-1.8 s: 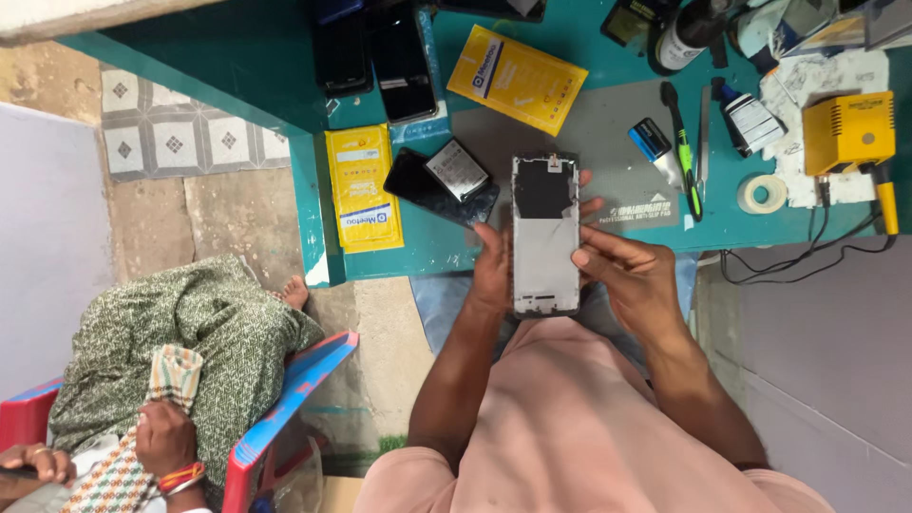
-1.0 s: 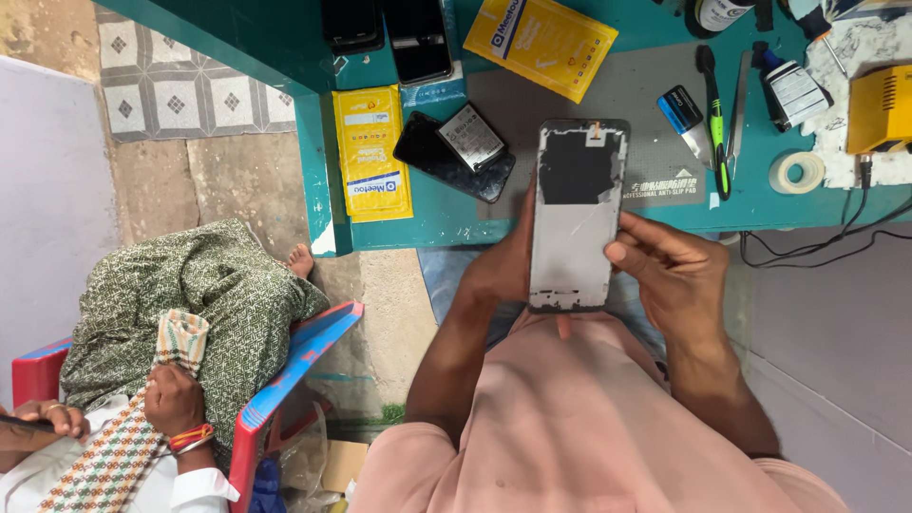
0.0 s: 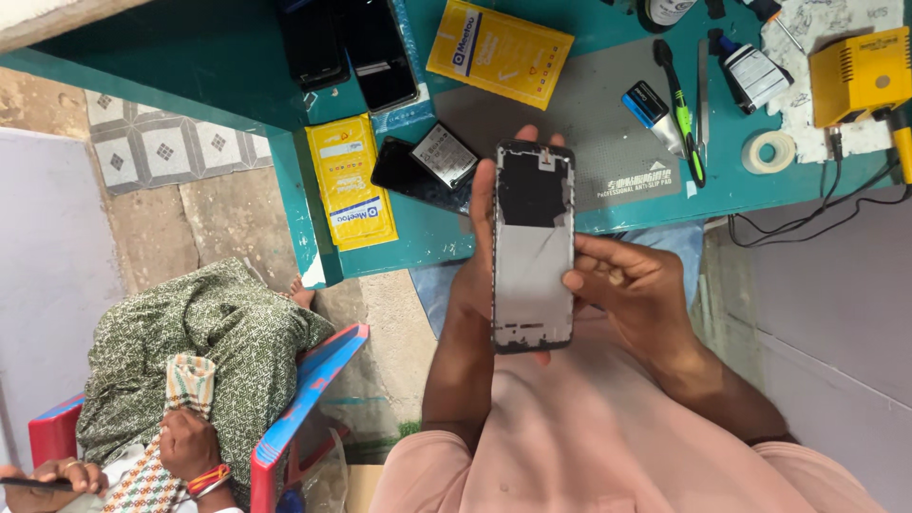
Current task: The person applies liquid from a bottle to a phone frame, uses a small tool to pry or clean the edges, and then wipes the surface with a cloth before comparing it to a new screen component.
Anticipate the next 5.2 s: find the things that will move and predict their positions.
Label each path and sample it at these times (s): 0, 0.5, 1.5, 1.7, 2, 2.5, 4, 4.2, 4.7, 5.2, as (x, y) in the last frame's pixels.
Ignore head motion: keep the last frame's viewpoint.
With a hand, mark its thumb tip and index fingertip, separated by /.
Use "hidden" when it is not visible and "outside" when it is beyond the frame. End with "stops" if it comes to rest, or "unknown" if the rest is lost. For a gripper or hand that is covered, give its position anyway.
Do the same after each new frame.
phone frame with silver and black plate: (533, 247) (543, 264) (541, 244) (541, 243) (545, 242) (553, 239) (556, 236) (556, 237) (556, 237) (550, 229)
left hand: (538, 250)/(488, 175) (544, 345)/(500, 173) (519, 203)/(516, 175) (525, 194)/(519, 168) (534, 195)/(526, 169) (541, 192)/(536, 166) (536, 187)/(531, 165) (539, 189)/(535, 169) (533, 187)/(528, 164) (525, 179)/(521, 154)
right hand: (569, 278)/(563, 238) (580, 301)/(583, 251) (569, 271)/(566, 243) (571, 251)/(565, 212) (561, 186)/(555, 180) (571, 185)/(560, 178) (570, 176)/(550, 174) (572, 175)/(552, 178) (570, 176)/(553, 173) (570, 224)/(566, 220)

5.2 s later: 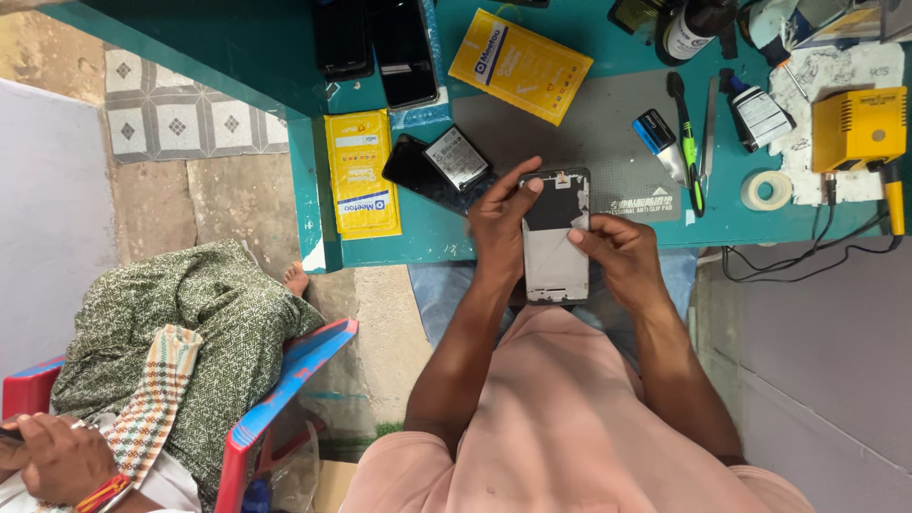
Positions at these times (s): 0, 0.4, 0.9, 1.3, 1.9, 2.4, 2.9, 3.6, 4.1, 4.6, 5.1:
phone frame with silver and black plate: (556, 237) (553, 239) (550, 242) (553, 241) (550, 237) (563, 232) (555, 241) (534, 233) (502, 249) (510, 249) (527, 279)
dark bottle with white label: (693, 29) (693, 29) (693, 29) (693, 29) (693, 29) (693, 29) (693, 29) (693, 29) (708, 10) (668, 112) (686, 161)
left hand: (538, 185)/(536, 161) (537, 188)/(538, 168) (535, 189)/(538, 171) (535, 187)/(544, 167) (510, 189)/(534, 155) (491, 236)/(519, 163) (569, 344)/(500, 189) (567, 274)/(515, 168) (474, 188)/(510, 153) (502, 237)/(486, 193) (525, 242)/(512, 202)
right hand: (576, 235)/(572, 230) (574, 237)/(569, 231) (571, 237)/(563, 233) (574, 236)/(564, 230) (570, 229)/(559, 223) (589, 223)/(575, 213) (579, 226)/(558, 224) (560, 226)/(542, 227) (676, 40)/outside (625, 132)/(692, 74) (672, 189)/(648, 151)

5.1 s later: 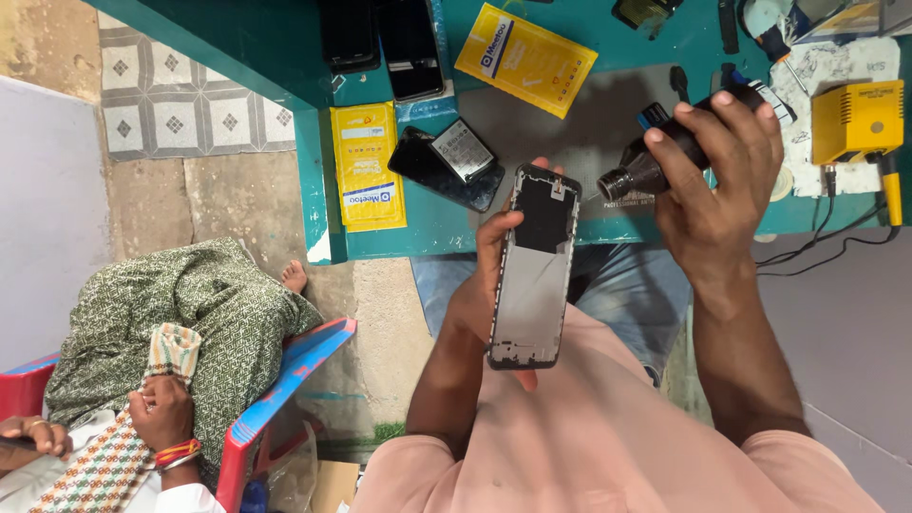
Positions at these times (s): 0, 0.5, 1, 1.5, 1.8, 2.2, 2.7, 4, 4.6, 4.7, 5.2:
phone frame with silver and black plate: (534, 266) (538, 272) (541, 271) (544, 268) (545, 264) (544, 262) (539, 260) (540, 243) (539, 239) (538, 238) (531, 230)
dark bottle with white label: (694, 143) (696, 150) (700, 151) (703, 150) (704, 153) (697, 161) (689, 166) (679, 195) (673, 209) (672, 211) (667, 220)
left hand: (531, 231)/(519, 191) (540, 328)/(523, 222) (543, 343)/(526, 220) (557, 318)/(530, 214) (542, 354)/(529, 211) (542, 361)/(526, 211) (537, 349)/(523, 210) (544, 344)/(518, 188) (543, 338)/(515, 184) (540, 331)/(514, 180) (554, 256)/(507, 159)
right hand: (675, 176)/(653, 137) (679, 168)/(650, 147) (673, 160)/(647, 152) (670, 161)/(649, 154) (675, 169)/(648, 159) (674, 174)/(642, 164) (662, 182)/(636, 173) (654, 210)/(625, 207) (649, 224)/(621, 222) (649, 226)/(620, 224) (637, 237)/(619, 234)

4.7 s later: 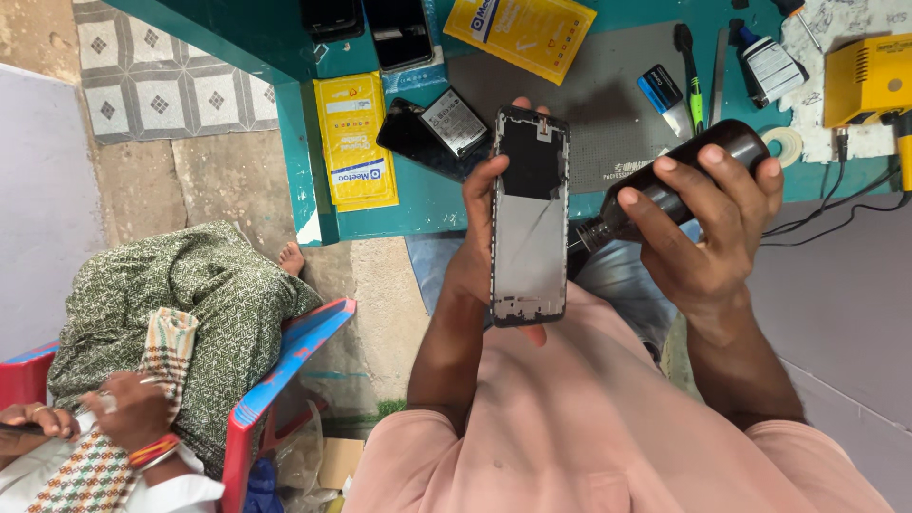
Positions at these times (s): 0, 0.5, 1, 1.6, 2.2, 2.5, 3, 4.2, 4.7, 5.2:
phone frame with silver and black plate: (530, 217) (525, 208) (519, 197) (516, 191) (512, 187) (510, 185) (537, 177) (547, 155) (547, 160) (540, 163)
dark bottle with white label: (674, 184) (669, 193) (662, 203) (662, 205) (662, 214) (661, 215) (672, 96) (641, 6) stops
thin metal tweezers: (718, 78) (718, 78) (718, 78) (718, 78) (718, 78) (718, 78) hidden (730, 55) (666, 60) (637, 46)
left hand: (535, 313)/(503, 155) (548, 235)/(499, 133) (547, 281)/(489, 137) (534, 302)/(482, 136) (536, 234)/(482, 130) (539, 226)/(479, 124) (584, 255)/(518, 142) (575, 230)/(549, 123) (563, 233)/(546, 131) (561, 228)/(542, 130)
right hand: (650, 201)/(618, 199) (636, 212)/(618, 210) (633, 219)/(609, 220) (631, 221)/(611, 220) (627, 235)/(610, 236) (626, 235)/(607, 234) (630, 109)/(683, 61) (708, 103)/(715, 97) (591, 101)/(620, 82) (558, 95)/(586, 75)

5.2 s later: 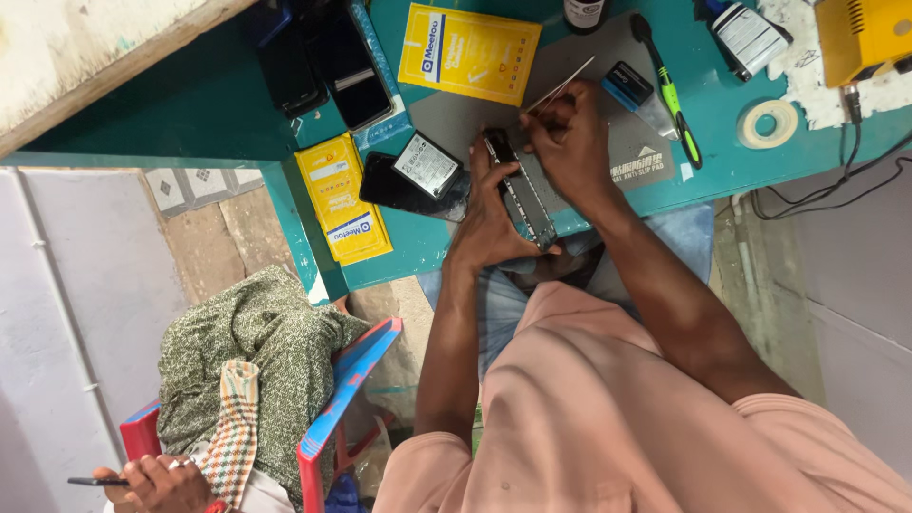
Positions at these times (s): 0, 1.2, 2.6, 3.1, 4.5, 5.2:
thin metal tweezers: (559, 87) (536, 71) (548, 91) (551, 100) (563, 117) (565, 126)
right hand: (527, 116)/(552, 87) (510, 124)/(521, 106) (521, 135)/(529, 116) (521, 148)/(530, 129) (530, 163)/(539, 145) (530, 171)/(540, 154)

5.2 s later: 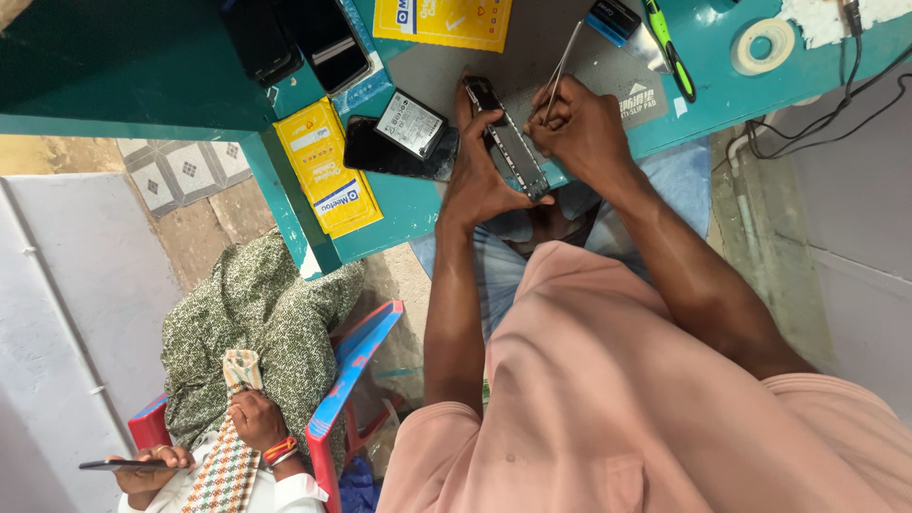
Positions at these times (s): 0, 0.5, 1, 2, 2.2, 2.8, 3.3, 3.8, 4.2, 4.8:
thin metal tweezers: (561, 70) (564, 72) (568, 78) (577, 106) (581, 113) (589, 114) (588, 122) (598, 118) stops
right hand: (527, 124)/(536, 106) (531, 126)/(539, 107) (535, 134)/(544, 115) (552, 162)/(556, 142) (552, 165)/(557, 147) (553, 166)/(560, 148) stops

